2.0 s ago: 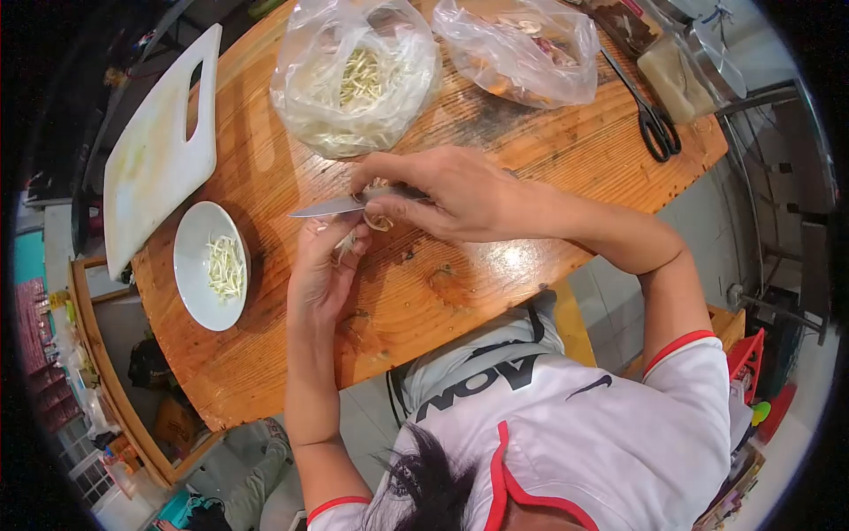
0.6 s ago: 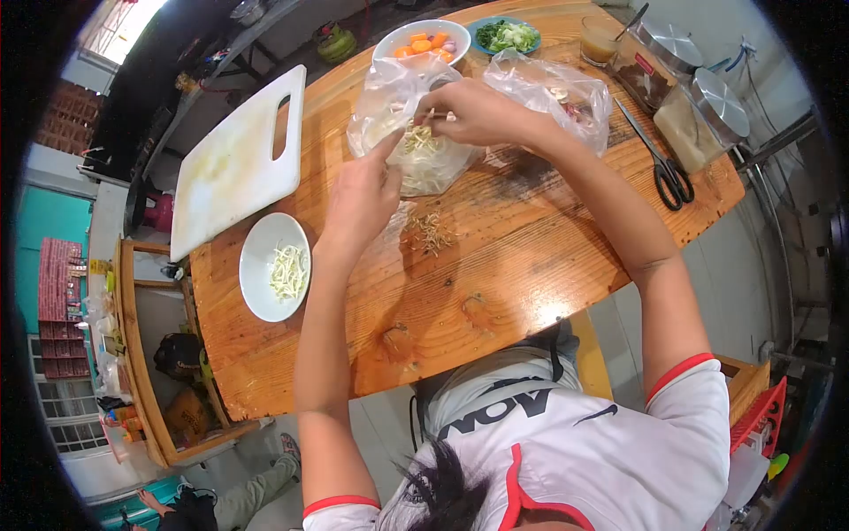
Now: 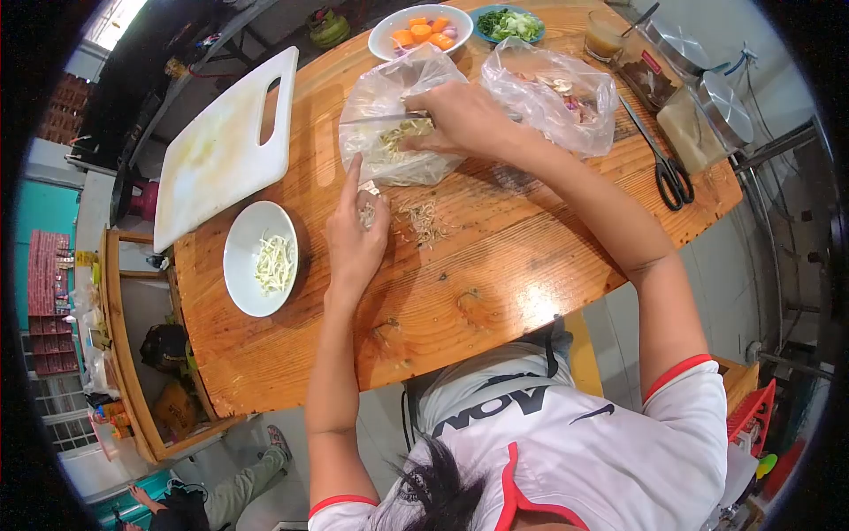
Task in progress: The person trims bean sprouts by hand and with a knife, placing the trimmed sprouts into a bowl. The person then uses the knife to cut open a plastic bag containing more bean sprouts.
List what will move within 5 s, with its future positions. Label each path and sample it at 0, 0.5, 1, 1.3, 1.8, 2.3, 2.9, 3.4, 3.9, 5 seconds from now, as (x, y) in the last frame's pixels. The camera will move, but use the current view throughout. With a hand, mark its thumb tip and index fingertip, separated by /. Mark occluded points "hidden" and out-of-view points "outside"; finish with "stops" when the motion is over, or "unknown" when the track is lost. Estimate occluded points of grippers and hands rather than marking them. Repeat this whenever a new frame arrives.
kitchen knife: (402, 117) (411, 102) (445, 99) (443, 104) (420, 72) (397, 197) (432, 221) (427, 211) (421, 211) (422, 179)
handful of bean sprouts: (367, 212) (368, 228) (377, 237) (371, 237) (370, 238) (368, 245) (376, 238) (374, 237) (383, 247) (359, 237)
left hand: (385, 198)/(356, 154) (362, 195)/(387, 177) (375, 201)/(392, 195) (370, 202)/(390, 194) (367, 202)/(385, 193) (369, 207)/(385, 197) (394, 212)/(395, 209) (391, 213)/(398, 206) (396, 213)/(403, 213) (355, 205)/(365, 202)
right hand: (408, 142)/(418, 113) (431, 117)/(436, 107) (430, 118)/(432, 102) (439, 120)/(443, 108) (415, 116)/(418, 105) (398, 209)/(364, 180) (419, 212)/(401, 205) (425, 201)/(403, 197) (423, 207)/(403, 199) (428, 196)/(422, 189)

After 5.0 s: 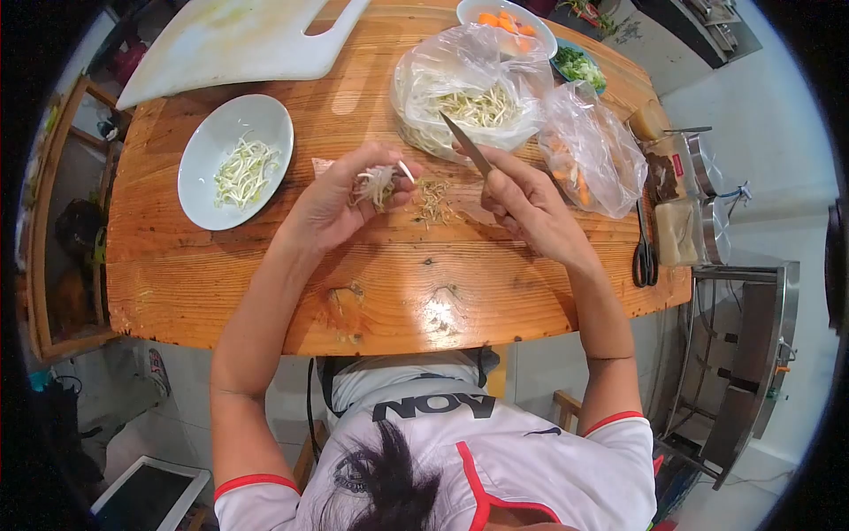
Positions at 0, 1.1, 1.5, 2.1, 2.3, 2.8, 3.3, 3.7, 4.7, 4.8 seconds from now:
kitchen knife: (479, 161) (518, 98) (540, 86) (538, 80) (552, 57) (479, 152) (451, 180) (447, 178) (486, 152) (511, 147)
handful of bean sprouts: (375, 185) (361, 170) (365, 177) (370, 179) (367, 178) (391, 212) (391, 208) (391, 208) (374, 176) (372, 173)
left hand: (394, 149)/(399, 151) (358, 132)/(376, 139) (371, 133)/(383, 144) (377, 137)/(397, 146) (378, 136)/(397, 144) (433, 190)/(436, 188) (422, 175)/(428, 175) (420, 176)/(427, 176) (383, 141)/(398, 136) (373, 136)/(395, 136)
right hand: (482, 180)/(468, 169) (512, 113)/(517, 102) (521, 89)/(529, 74) (528, 83)/(535, 67) (517, 79)/(528, 68) (455, 185)/(446, 176) (462, 186)/(440, 168) (456, 195)/(443, 169) (473, 178)/(477, 168) (486, 161)/(491, 158)

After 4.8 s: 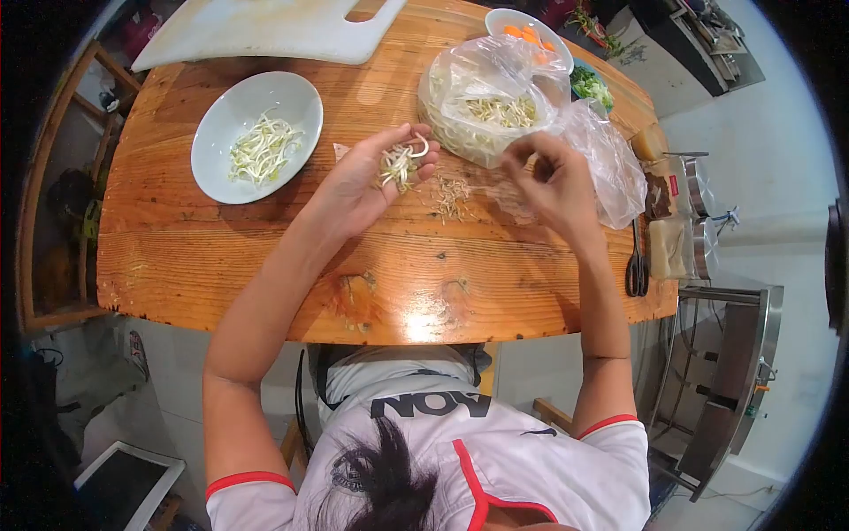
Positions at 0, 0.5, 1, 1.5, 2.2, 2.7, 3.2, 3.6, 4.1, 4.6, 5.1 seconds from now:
kitchen knife: (533, 154) (526, 105) (591, 95) (534, 153) (488, 160) (477, 170) (476, 170) (512, 169) (533, 100) (575, 94) (547, 131)
handful of bean sprouts: (399, 163) (400, 178) (406, 182) (415, 194) (415, 200) (417, 199) (419, 197) (392, 165) (391, 170) (396, 174) (408, 188)
left hand: (406, 128)/(425, 131) (403, 133)/(413, 147) (421, 142)/(432, 152) (448, 156)/(456, 163) (455, 173)/(459, 174) (449, 172)/(457, 175) (448, 174)/(454, 169) (401, 127)/(420, 131) (401, 129)/(418, 137) (407, 133)/(425, 140) (445, 156)/(448, 157)
right hand: (510, 164)/(513, 162) (513, 108)/(517, 103) (556, 98)/(556, 99) (483, 174)/(478, 172) (505, 160)/(477, 156) (483, 176)/(463, 166) (487, 172)/(472, 168) (491, 177)/(495, 171) (521, 105)/(535, 103) (548, 76)/(554, 75) (500, 150)/(501, 157)

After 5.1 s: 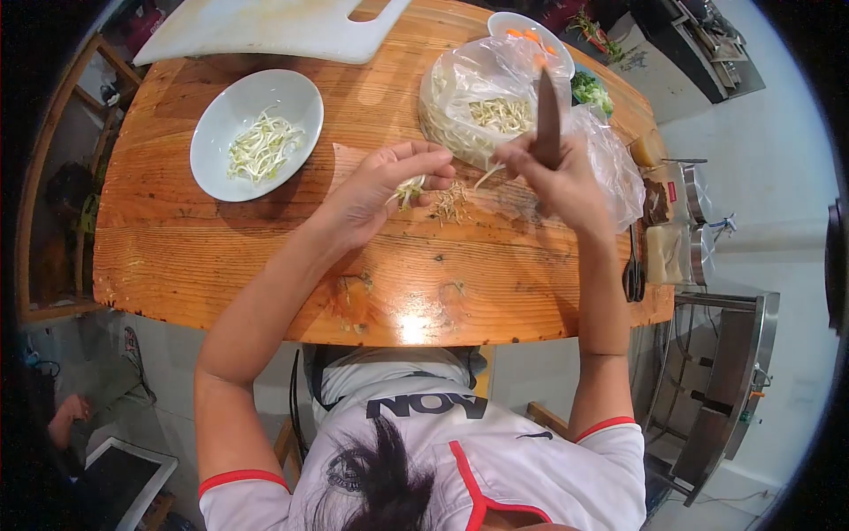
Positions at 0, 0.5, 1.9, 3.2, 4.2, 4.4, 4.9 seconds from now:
kitchen knife: (548, 135) (506, 162) (474, 185) (549, 105) (527, 174) (495, 189) (482, 189)
handful of bean sprouts: (407, 190) (409, 194) (421, 210) (398, 186) (409, 196) (411, 200) (414, 203)
left hand: (445, 158)/(448, 159) (453, 181)/(454, 175) (457, 192)/(458, 195) (426, 144)/(427, 153) (448, 169)/(441, 174) (449, 178)/(443, 179) (450, 178)/(445, 190)
right hand: (500, 153)/(501, 160) (510, 146)/(480, 153) (481, 180)/(462, 178) (534, 130)/(544, 119) (513, 177)/(499, 150) (506, 179)/(475, 166) (490, 184)/(466, 171)

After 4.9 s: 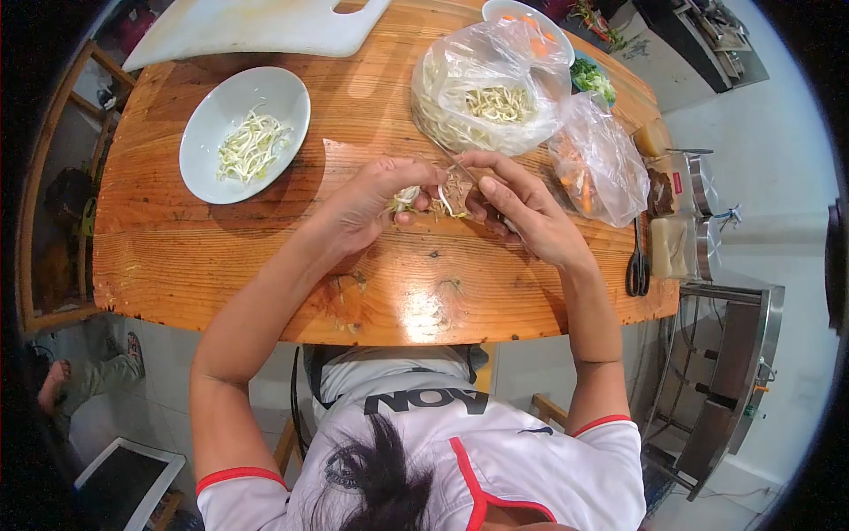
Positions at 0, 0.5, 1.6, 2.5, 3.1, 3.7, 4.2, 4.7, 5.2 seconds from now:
kitchen knife: (475, 183) (479, 178) (554, 104) (501, 139) (451, 156) (435, 158) (506, 148) (536, 114) (509, 139)
handful of bean sprouts: (405, 199) (407, 201) (381, 170) (394, 190) (389, 184) (391, 187) (385, 174) (275, 108) hidden
left hand: (442, 172)/(437, 185) (443, 176)/(444, 178) (394, 124)/(409, 132) (432, 151)/(439, 152) (429, 155)/(432, 155) (430, 161)/(433, 163) (402, 142)/(413, 143) (292, 54)/(305, 77) (284, 86)/(267, 94)
right hand: (483, 179)/(458, 164) (485, 175)/(464, 163) (519, 95)/(523, 94) (455, 155)/(458, 158) (464, 150)/(439, 149) (453, 165)/(443, 156) (472, 171)/(479, 168) (534, 130)/(535, 111) (520, 150)/(520, 135)

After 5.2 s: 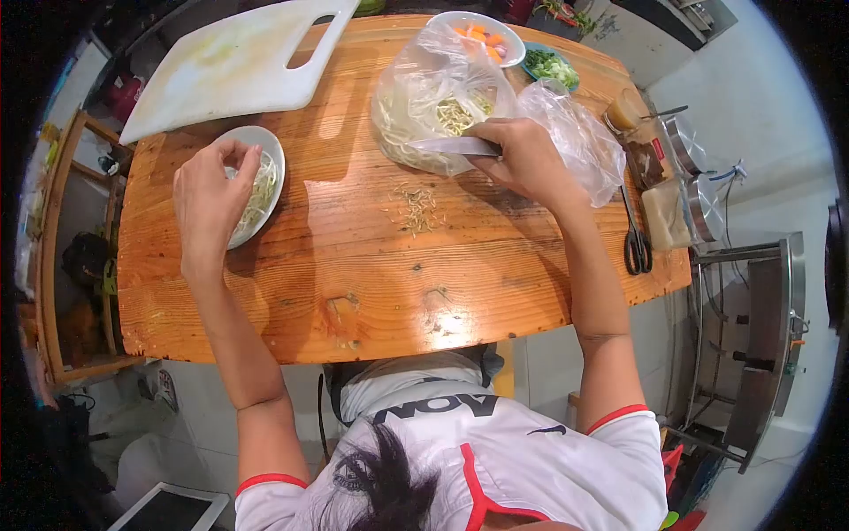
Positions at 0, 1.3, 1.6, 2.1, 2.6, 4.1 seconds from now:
kitchen knife: (463, 146) (518, 109) (502, 111) (481, 180) (516, 189) (512, 194)
plastic bag of bean sprouts: (440, 104) (445, 113) (439, 114) (441, 90) (435, 87) (435, 87)
left hand: (252, 145)/(242, 154) (442, 142)/(446, 81) (431, 151)/(438, 89) (428, 92)/(448, 64) (371, 198)/(397, 173) (353, 200)/(361, 188)
right hand: (476, 155)/(473, 140) (503, 110)/(503, 96) (497, 117)/(500, 101) (490, 200)/(485, 167) (524, 196)/(526, 162) (423, 213)/(414, 199)

